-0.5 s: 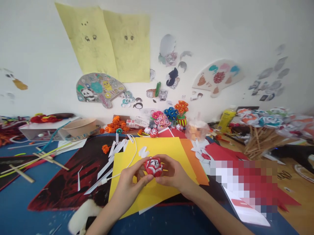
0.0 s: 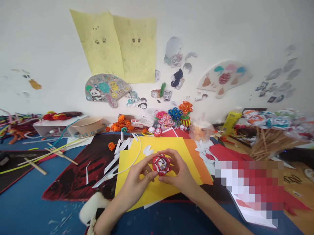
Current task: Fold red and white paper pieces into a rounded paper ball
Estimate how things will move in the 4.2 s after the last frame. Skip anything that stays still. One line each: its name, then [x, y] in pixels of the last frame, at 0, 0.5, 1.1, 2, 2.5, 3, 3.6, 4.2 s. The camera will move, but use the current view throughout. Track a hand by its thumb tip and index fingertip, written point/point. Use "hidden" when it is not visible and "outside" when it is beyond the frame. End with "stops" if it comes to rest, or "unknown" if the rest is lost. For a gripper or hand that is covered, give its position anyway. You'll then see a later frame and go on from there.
large red and white paper ball: [161, 165] [163, 165] [163, 163] [169, 153] [176, 148] [175, 149] [176, 146] [178, 145]
left hand: [158, 170]/[159, 155] [159, 171]/[158, 157] [158, 169]/[158, 157] [149, 159]/[148, 162] [151, 133]/[149, 129] unknown
right hand: [157, 180]/[161, 155] [157, 177]/[160, 155] [157, 172]/[160, 153] [171, 159]/[162, 154] [172, 160]/[176, 139] [172, 161]/[173, 141] [173, 155]/[173, 142] [174, 150]/[178, 141]

